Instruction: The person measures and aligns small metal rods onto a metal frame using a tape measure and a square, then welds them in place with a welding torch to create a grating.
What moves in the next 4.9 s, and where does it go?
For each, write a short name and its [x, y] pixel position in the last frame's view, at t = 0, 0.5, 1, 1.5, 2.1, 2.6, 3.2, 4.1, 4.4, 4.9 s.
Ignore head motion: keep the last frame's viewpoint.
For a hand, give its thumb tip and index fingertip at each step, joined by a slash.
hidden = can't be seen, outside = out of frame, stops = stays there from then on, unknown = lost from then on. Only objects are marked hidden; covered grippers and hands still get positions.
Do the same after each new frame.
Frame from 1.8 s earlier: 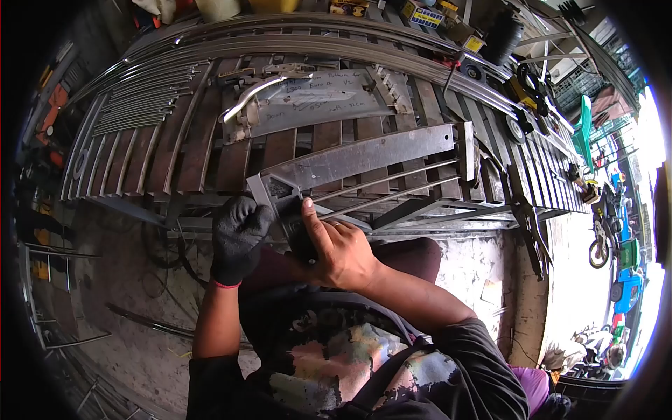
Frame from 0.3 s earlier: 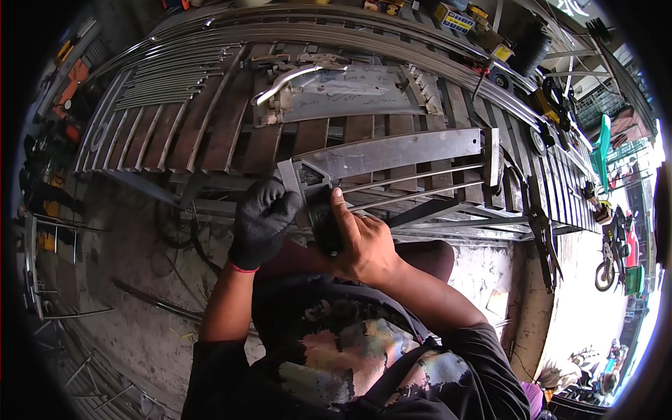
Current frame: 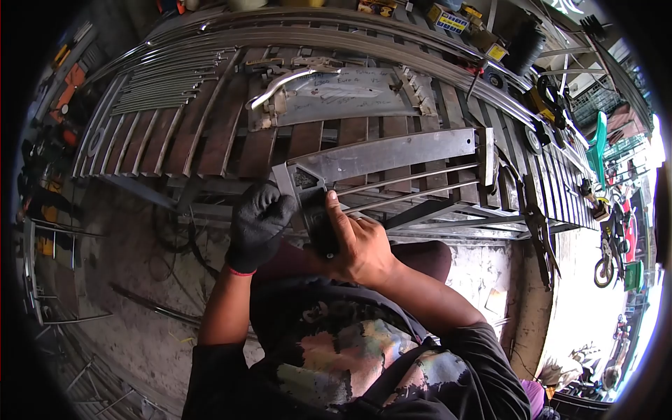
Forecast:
steel try square with black handle: [357, 165] [447, 160] [578, 166] [556, 171] stops
small metal rod grating: [394, 184] [384, 178] [362, 151] [358, 150] [358, 150] [358, 150] [373, 152] [361, 153] [356, 160] [358, 158]
black and yellow tape measure: hidden [494, 165] [494, 165] [494, 165] [478, 237] [467, 288] [559, 286] [527, 223] [521, 219] [517, 216]
left hand: [289, 200]/[278, 212] [277, 188]/[280, 194] [249, 137]/[249, 151] [271, 223]/[232, 138] [419, 272]/[412, 242] [412, 288]/[414, 273] [410, 167]/[395, 111] [402, 183]/[372, 137] [388, 194]/[380, 158] [369, 207]/[386, 175]
right hand: [312, 256]/[335, 189] [401, 271]/[440, 194] [561, 187]/[565, 169] [535, 185]/[542, 171] [474, 255]/[480, 182] [463, 299]/[460, 263] [552, 279]/[548, 282] [518, 215]/[520, 223] [511, 214]/[513, 221] [506, 208]/[508, 213]

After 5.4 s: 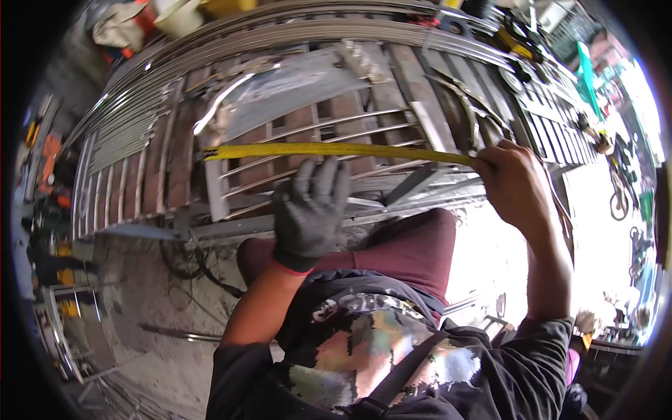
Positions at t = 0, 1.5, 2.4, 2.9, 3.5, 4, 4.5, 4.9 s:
small metal rod grating: [320, 160] [329, 147] [332, 149] [332, 147] [276, 192] [256, 193] stops
black and yellow tape measure: [496, 168] [467, 163] [467, 165] [470, 168] [487, 144] [438, 120] [441, 128] [438, 161]
left hand: [335, 194]/[342, 163] [333, 183]/[345, 165] [336, 181]/[342, 165] [334, 184]/[343, 168] [254, 221]/[261, 206] [237, 223]/[238, 213] stops
right hand: [480, 163]/[483, 162] [480, 166]/[479, 165] [479, 166]/[481, 167] [482, 165]/[481, 163] [469, 143]/[473, 147] [395, 126]/[409, 129] [399, 138]/[412, 138] [414, 168]/[423, 166]

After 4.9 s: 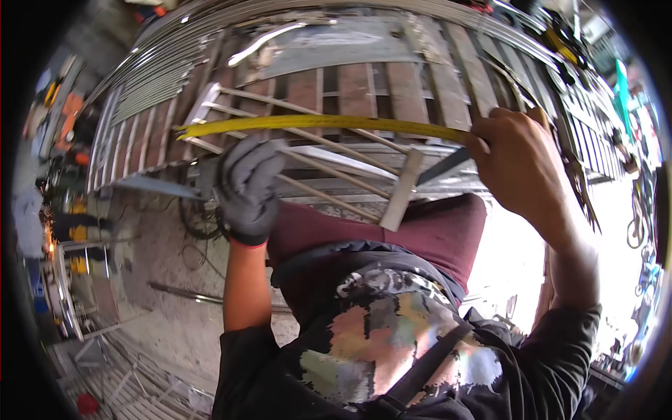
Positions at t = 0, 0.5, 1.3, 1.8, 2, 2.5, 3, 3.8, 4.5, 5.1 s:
small metal rod grating: [302, 150] [310, 155] [311, 154] [306, 143] [313, 136] [426, 97] [406, 96] [410, 94] [443, 74] [433, 75]
black and yellow tape measure: [488, 142] [480, 156] [479, 158] [532, 148] [562, 133] [548, 64] hidden hidden hidden hidden
left hand: [268, 175]/[280, 158] [284, 169]/[280, 156] [284, 166]/[281, 156] [275, 176]/[283, 157] [286, 169]/[293, 152] [425, 132]/[432, 118] [432, 223]/[448, 184] [308, 235]/[308, 209] [291, 116]/[286, 70] [299, 104]/[286, 60]
right hand: [474, 140]/[481, 141] [479, 157]/[484, 161] [480, 158]/[482, 162] [508, 138]/[522, 105] [544, 115]/[562, 89] [520, 50]/[530, 35] [509, 87]/[501, 61] [458, 102]/[456, 79] [491, 77]/[503, 61] [485, 77]/[486, 66]

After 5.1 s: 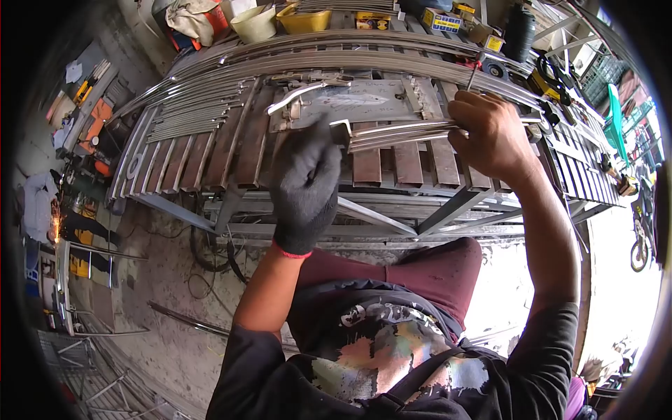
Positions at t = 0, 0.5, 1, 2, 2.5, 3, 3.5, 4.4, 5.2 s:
small metal rod grating: [420, 132] [419, 114] [440, 129] [429, 113] [443, 123] [445, 123] [427, 127] [413, 121] [408, 120]
black welding torch: hidden hidden hidden hidden [477, 311] [522, 303] [518, 294] [525, 162] [393, 132]
left hand: [327, 151]/[321, 120] [391, 132]/[398, 108] [423, 134]/[423, 108] [415, 125]/[412, 107] [429, 130]/[414, 106] [425, 129]/[402, 112] [415, 126]/[408, 124] [421, 118]/[416, 118] [425, 93]/[434, 108]
right hand: [460, 130]/[461, 122] [458, 135]/[451, 119] [553, 118]/[556, 111] [461, 321]/[448, 331] [479, 318]/[479, 315] [516, 308]/[516, 309] [510, 313]/[512, 311] [532, 222]/[568, 198] [415, 189]/[430, 137]

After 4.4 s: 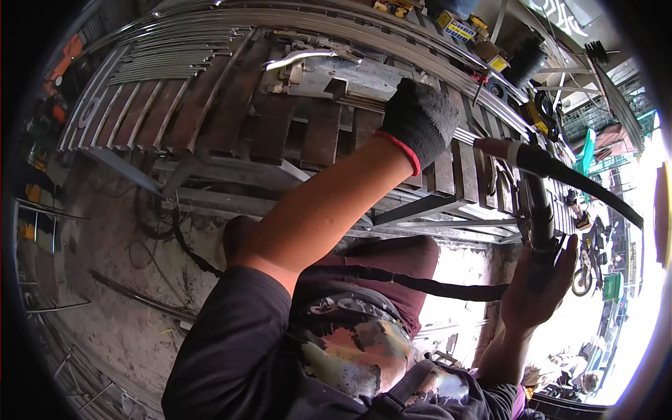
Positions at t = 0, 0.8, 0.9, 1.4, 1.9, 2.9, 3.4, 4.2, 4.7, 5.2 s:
black welding torch: [539, 199] [423, 132] [423, 132] [417, 130] [416, 128] [418, 128] [417, 128] [417, 129] [416, 130] [531, 144]
left hand: [436, 120]/[429, 119] [451, 99]/[453, 115] [448, 99]/[453, 117] [450, 129]/[436, 121] [452, 124]/[442, 112] [442, 124]/[434, 117] [445, 129]/[436, 110] [443, 138]/[429, 121] [445, 127]/[439, 119] [435, 124]/[429, 121]
right hand: [530, 252]/[570, 242] [432, 197]/[466, 151] [430, 195]/[462, 150] [430, 187]/[457, 140] [429, 182]/[454, 131] [429, 182]/[458, 135] [431, 183]/[452, 133] [430, 185]/[454, 138] [431, 184]/[459, 138] [499, 195]/[562, 187]

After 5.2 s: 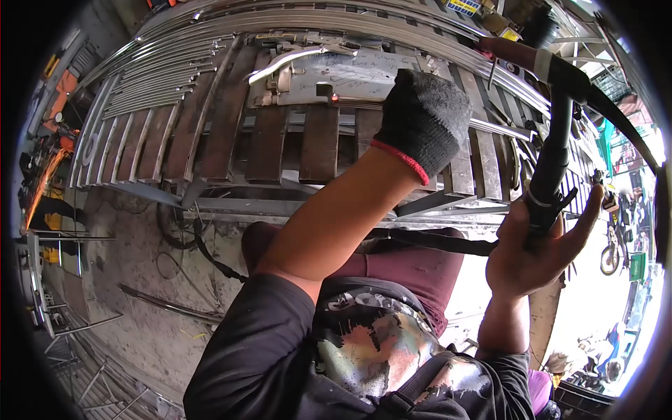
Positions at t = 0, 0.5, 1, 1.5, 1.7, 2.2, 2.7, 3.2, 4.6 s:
small metal rod grating: [430, 113] [429, 104] [435, 109] [417, 108] [418, 107] [429, 89] stops
black welding torch: [556, 142] [589, 179] [588, 191] [585, 197] [580, 191] [505, 147] [434, 127] [423, 125] [423, 125]
left hand: [444, 118]/[438, 114] [434, 102]/[424, 72] [451, 136]/[474, 63] [438, 137]/[443, 77] [437, 124]/[430, 84] [465, 91]/[451, 85] [458, 103]/[450, 92] [453, 100]/[444, 96] [458, 100]/[450, 93]
right hand: [520, 206]/[592, 193] [552, 235]/[608, 226] [557, 240]/[607, 231] [555, 246]/[604, 230] [553, 243]/[597, 224] [497, 216]/[549, 176] [442, 185]/[475, 134] [436, 185]/[466, 134] [434, 182]/[465, 130]

